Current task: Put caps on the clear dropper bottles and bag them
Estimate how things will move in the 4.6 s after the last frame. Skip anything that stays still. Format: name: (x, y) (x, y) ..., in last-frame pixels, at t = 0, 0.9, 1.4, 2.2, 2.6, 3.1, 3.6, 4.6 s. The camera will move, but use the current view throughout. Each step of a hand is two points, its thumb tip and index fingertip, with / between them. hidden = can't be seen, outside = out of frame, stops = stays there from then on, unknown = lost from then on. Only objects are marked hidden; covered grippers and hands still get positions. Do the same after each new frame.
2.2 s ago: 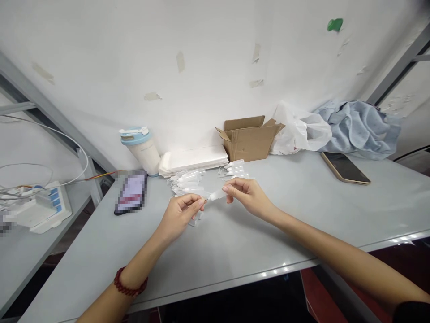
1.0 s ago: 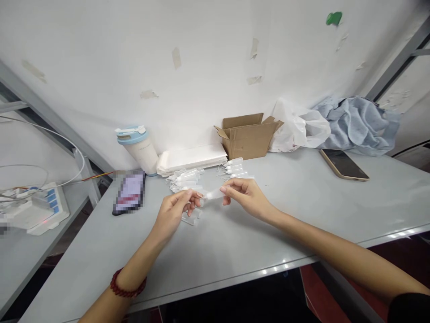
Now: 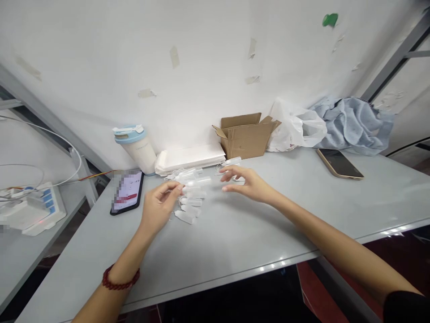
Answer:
clear dropper bottle with white cap: (198, 182) (188, 177) hidden hidden hidden hidden hidden hidden
clear dropper bottle with white cap: (242, 179) (241, 180) (225, 185) (219, 193) (219, 194) (220, 199) (219, 202) (219, 196)
left hand: (183, 186)/(184, 191) (162, 181)/(165, 179) (194, 197)/(199, 192) (201, 200)/(204, 204) (202, 200)/(205, 206) (205, 205)/(208, 213) (206, 207)/(207, 215) (198, 199)/(205, 202)
right hand: (223, 189)/(219, 175) (244, 182)/(242, 181) (228, 182)/(223, 187) (223, 190)/(219, 194) (222, 191)/(219, 196) (220, 195)/(219, 200) (218, 199)/(214, 203) (219, 192)/(218, 199)

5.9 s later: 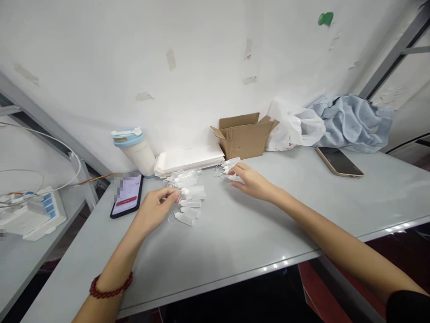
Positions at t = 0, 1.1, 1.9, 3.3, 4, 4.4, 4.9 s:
clear dropper bottle with white cap: (236, 179) (232, 181) (218, 196) (216, 200) (215, 202) (215, 202) (215, 206)
left hand: (180, 192)/(179, 203) (198, 209)/(197, 203) (198, 202)/(202, 205) (201, 202)/(202, 212) (204, 205)/(205, 209) (202, 205)/(204, 209) (203, 208)/(205, 213)
right hand: (232, 183)/(229, 178) (234, 184)/(231, 181) (219, 192)/(217, 197) (217, 195)/(215, 198) (215, 197)/(216, 197) (215, 197)/(217, 199) (215, 201)/(217, 203)

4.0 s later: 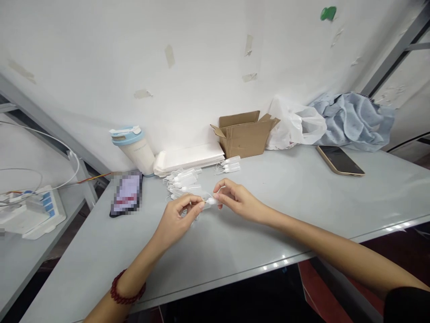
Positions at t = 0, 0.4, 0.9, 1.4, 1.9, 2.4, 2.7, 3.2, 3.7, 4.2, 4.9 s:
clear dropper bottle with white cap: (215, 201) (215, 201) (215, 205) (214, 202) (198, 195) (196, 196) (196, 196) (196, 196) hidden hidden hidden
clear dropper bottle with white cap: (232, 169) (232, 169) (232, 169) (232, 169) (232, 169) (232, 170) (232, 170) (233, 179) (217, 192) (216, 196) (217, 196)
left hand: (204, 204)/(205, 208) (202, 204)/(204, 207) (203, 207)/(205, 212) (202, 206)/(203, 209) (184, 197)/(183, 203) (179, 194)/(175, 207) (175, 188)/(172, 201) (180, 190)/(177, 204) (189, 193)/(192, 194) (199, 203)/(201, 208) (196, 201)/(202, 201)
right hand: (214, 196)/(215, 196) (215, 196)/(217, 198) (214, 200)/(216, 202) (215, 198)/(218, 200) (233, 174)/(230, 169) (238, 175)/(233, 170) (237, 175)/(230, 170) (232, 183)/(234, 180) (216, 197)/(217, 193) (215, 202)/(214, 195) (215, 201)/(214, 196)

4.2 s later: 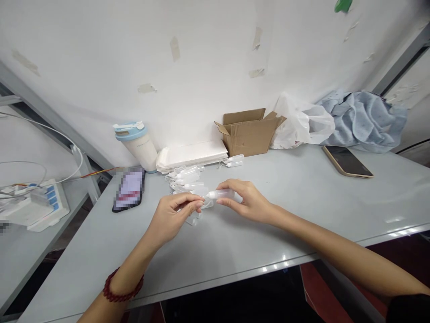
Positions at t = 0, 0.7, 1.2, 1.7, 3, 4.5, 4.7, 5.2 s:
clear dropper bottle with white cap: (220, 195) (221, 194) (219, 197) (218, 199) (217, 201) (191, 182) (195, 186) (195, 187)
left hand: (201, 201)/(204, 206) (199, 199)/(205, 199) (202, 202)/(207, 206) (204, 203)/(208, 210) (204, 205)/(207, 210) (177, 185)/(176, 188) (182, 187)/(179, 193) (176, 184)/(174, 192)
right hand: (218, 201)/(217, 194) (218, 200)/(216, 194) (219, 203)/(215, 197) (219, 204)/(214, 198) (218, 204)/(215, 202) (225, 184)/(222, 173) (236, 171)/(232, 163) (241, 166)/(234, 156)

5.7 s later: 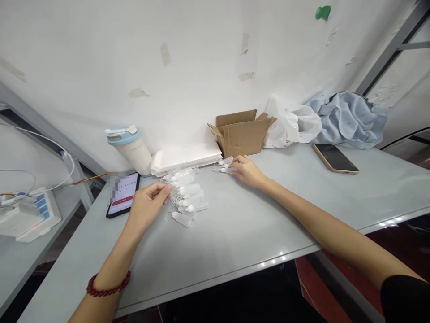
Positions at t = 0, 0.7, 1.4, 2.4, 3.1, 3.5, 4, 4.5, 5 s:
clear dropper bottle with white cap: (229, 170) (225, 174) (212, 188) (210, 195) stops
left hand: (174, 186)/(172, 195) (178, 188)/(176, 198) (192, 196)/(193, 209) (196, 201)/(197, 214) (199, 206)/(201, 209) (195, 204)/(198, 209) (197, 205)/(200, 211) (194, 203)/(196, 208) (196, 203)/(197, 209)
right hand: (231, 172)/(228, 168) (224, 177)/(224, 173) (216, 191)/(214, 186) (216, 196)/(212, 192) (215, 199)/(210, 195) (216, 198)/(211, 194) (216, 200)/(210, 197) (215, 195)/(212, 193) (214, 200)/(210, 194)

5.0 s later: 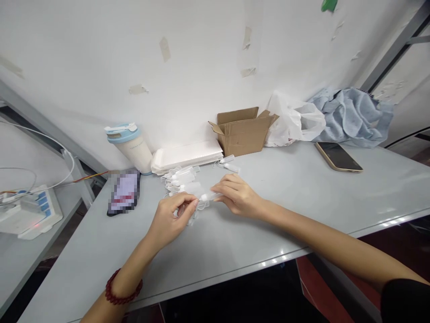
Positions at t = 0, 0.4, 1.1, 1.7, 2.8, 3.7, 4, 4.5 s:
clear dropper bottle with white cap: (210, 196) (190, 180) (185, 181) hidden hidden hidden hidden hidden
clear dropper bottle with white cap: (232, 168) (232, 168) (232, 167) (219, 182) (215, 192) (215, 194) (215, 198) (215, 200)
left hand: (196, 202)/(198, 208) (175, 187)/(176, 190) (170, 183)/(167, 186) (188, 193)/(190, 191) (195, 197)/(197, 203) (200, 203)/(201, 209) (201, 205)/(202, 213) (202, 207)/(203, 215)
right hand: (215, 198)/(211, 193) (219, 185)/(218, 172) (234, 174)/(228, 173) (220, 182)/(221, 180) (217, 190)/(217, 192) (218, 192)/(217, 196) (217, 197)/(219, 200) (215, 201)/(216, 201)

